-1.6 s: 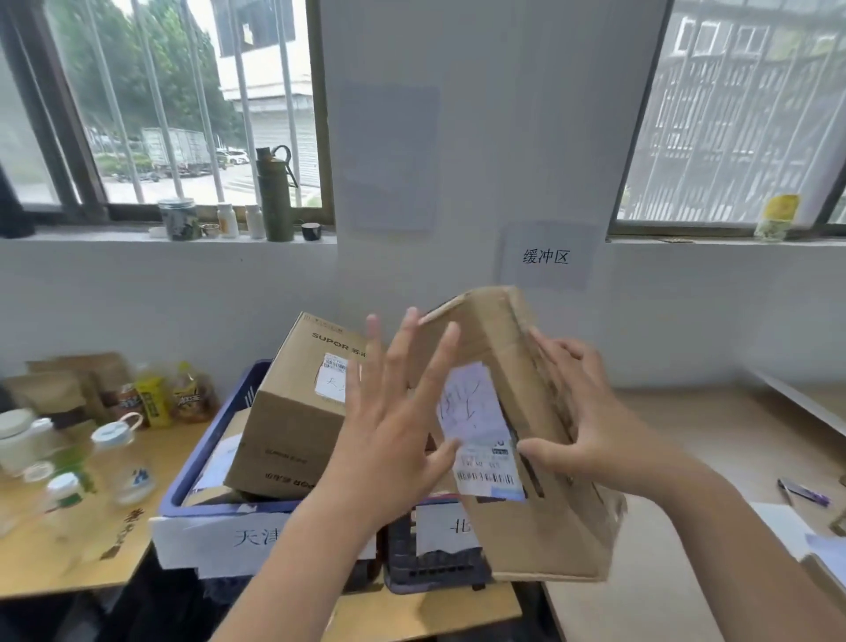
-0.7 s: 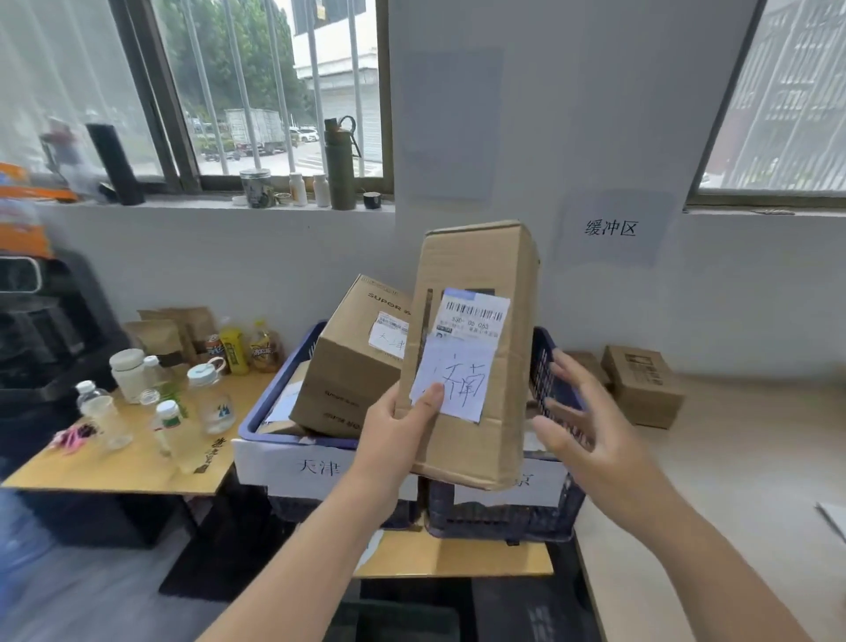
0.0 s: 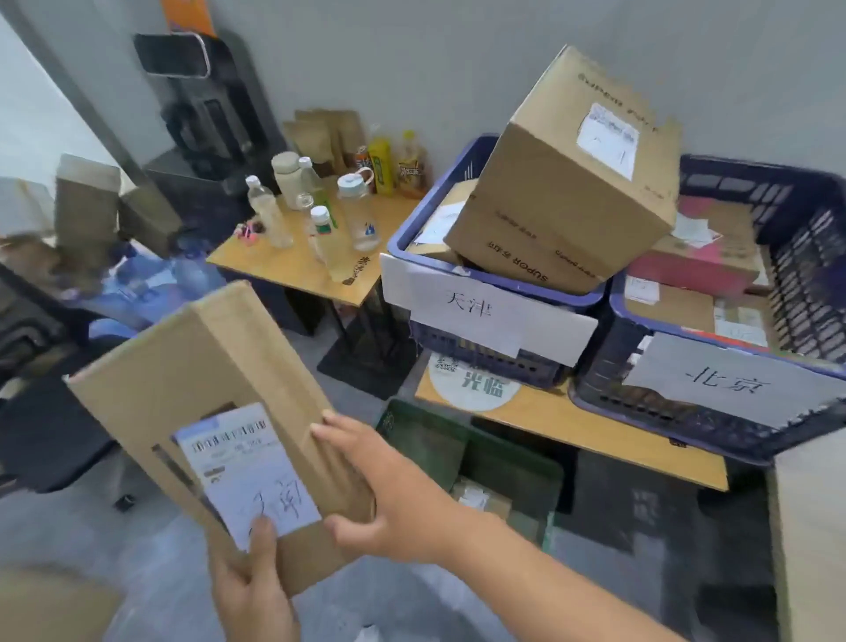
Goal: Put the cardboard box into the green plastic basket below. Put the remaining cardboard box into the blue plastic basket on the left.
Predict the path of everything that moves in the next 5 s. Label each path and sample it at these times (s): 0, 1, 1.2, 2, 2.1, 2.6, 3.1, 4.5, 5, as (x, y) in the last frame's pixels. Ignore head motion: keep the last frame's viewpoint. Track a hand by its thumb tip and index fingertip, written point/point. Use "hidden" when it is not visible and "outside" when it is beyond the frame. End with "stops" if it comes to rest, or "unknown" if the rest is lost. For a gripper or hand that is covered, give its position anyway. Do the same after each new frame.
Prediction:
long cardboard box with pale blue label: (227, 443) (523, 506) (519, 507) (519, 507) (519, 510) (521, 510) (512, 508) (521, 514) (521, 514)
left hand: (262, 499)/(246, 490) (509, 512)/(516, 507) (505, 509)/(511, 509) (507, 506)/(505, 510) (507, 506)/(505, 512) (510, 507)/(506, 511) (501, 507)/(508, 514) (485, 493)/(481, 482) unknown
right hand: (332, 513)/(318, 421) (534, 516)/(541, 518) (529, 518)/(535, 516) (531, 522)/(524, 522) (533, 526)/(526, 528) (532, 517)/(530, 524) (509, 507)/(527, 497) (541, 518)/(556, 511) unknown

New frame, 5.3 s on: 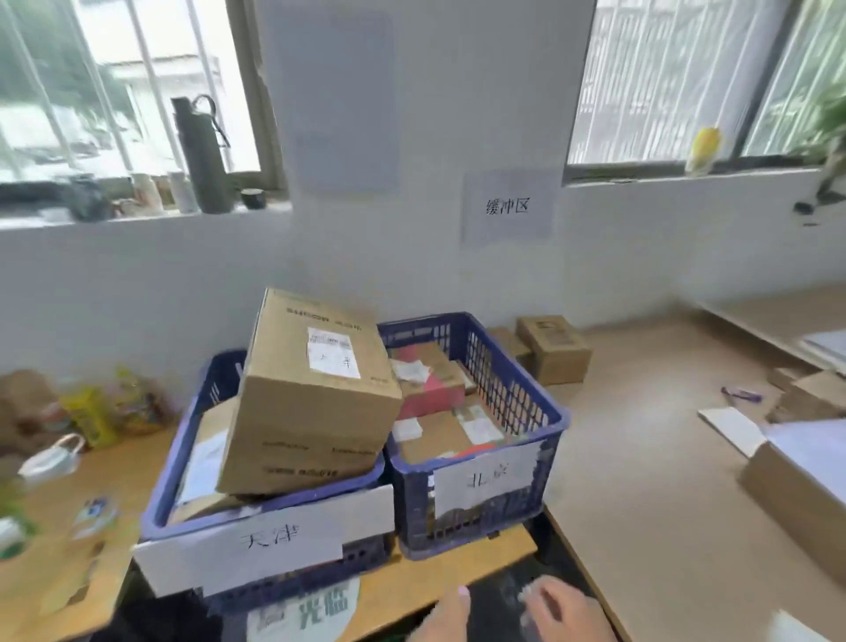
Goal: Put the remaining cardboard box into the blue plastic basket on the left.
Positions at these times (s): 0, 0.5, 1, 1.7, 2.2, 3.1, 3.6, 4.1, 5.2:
medium cardboard box with black print: (554, 348) (554, 348) (554, 348) (552, 342) (553, 345) (614, 305) (524, 326) (557, 318) (417, 208)

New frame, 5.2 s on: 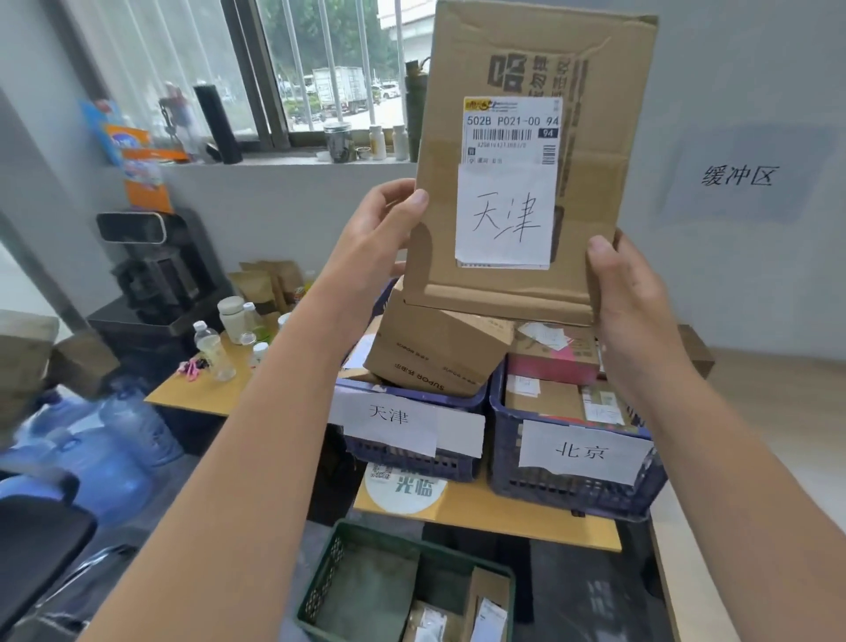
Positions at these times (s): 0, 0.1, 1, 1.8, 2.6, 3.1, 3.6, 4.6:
medium cardboard box with black print: (526, 165) (499, 151) (455, 212) (471, 218) (476, 226) (476, 244) (432, 323) (427, 335)
large SUPOR cardboard box: (439, 344) (439, 344) (439, 344) (454, 346) (466, 334) (466, 268) stops
left hand: (423, 194)/(425, 191) (398, 181)/(405, 180) (400, 215)/(413, 192) (376, 265)/(379, 269) (421, 247)/(413, 249) (390, 251)/(401, 244) (391, 310)/(394, 301) (397, 353)/(400, 325)
right hand: (589, 239)/(562, 227) (564, 212)/(540, 210) (521, 204)/(496, 204) (520, 220)/(505, 217) (517, 218)/(500, 225) (520, 270)/(508, 263) (449, 374)/(468, 351) (453, 375)/(460, 375)

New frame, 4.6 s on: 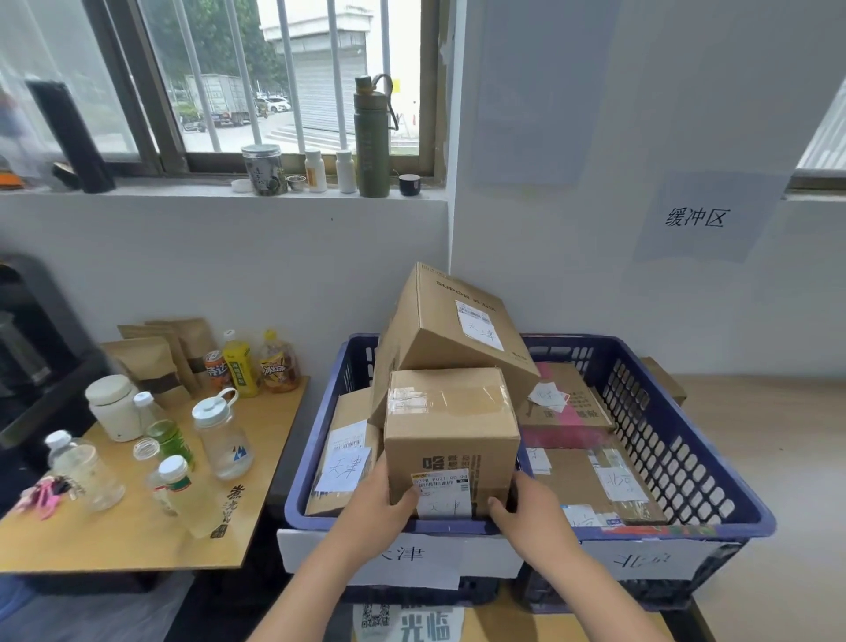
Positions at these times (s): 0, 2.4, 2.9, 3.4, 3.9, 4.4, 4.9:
medium cardboard box with black print: (449, 443) hidden (466, 457) stops
small cardboard box with red-marked label: (665, 381) hidden (700, 408) (674, 482) (733, 554) outside outside

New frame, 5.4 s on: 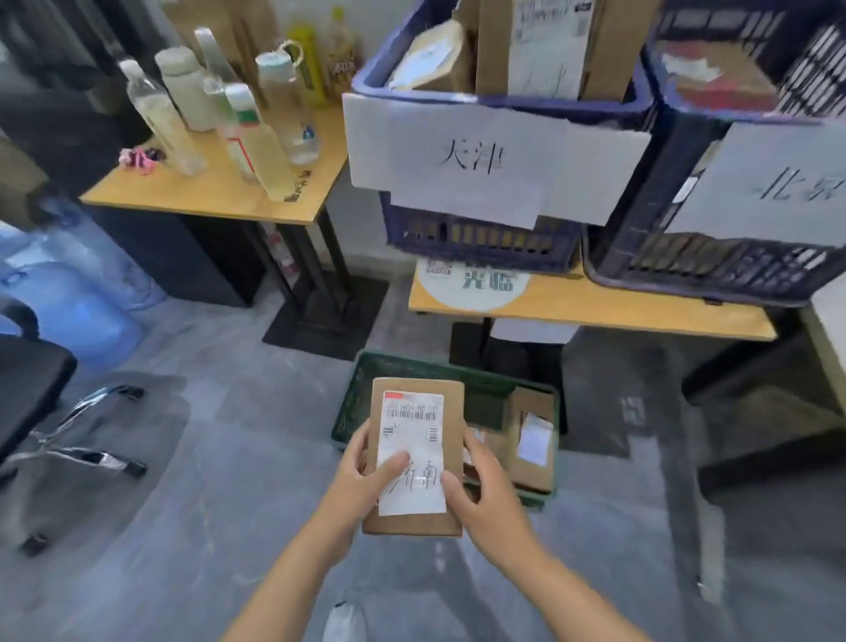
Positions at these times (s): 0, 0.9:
small cardboard box with red-marked label: (415, 455) (476, 440)
left hand: (416, 454)/(389, 421) (472, 442)/(478, 431)
right hand: (439, 469)/(451, 418) (487, 459)/(488, 437)

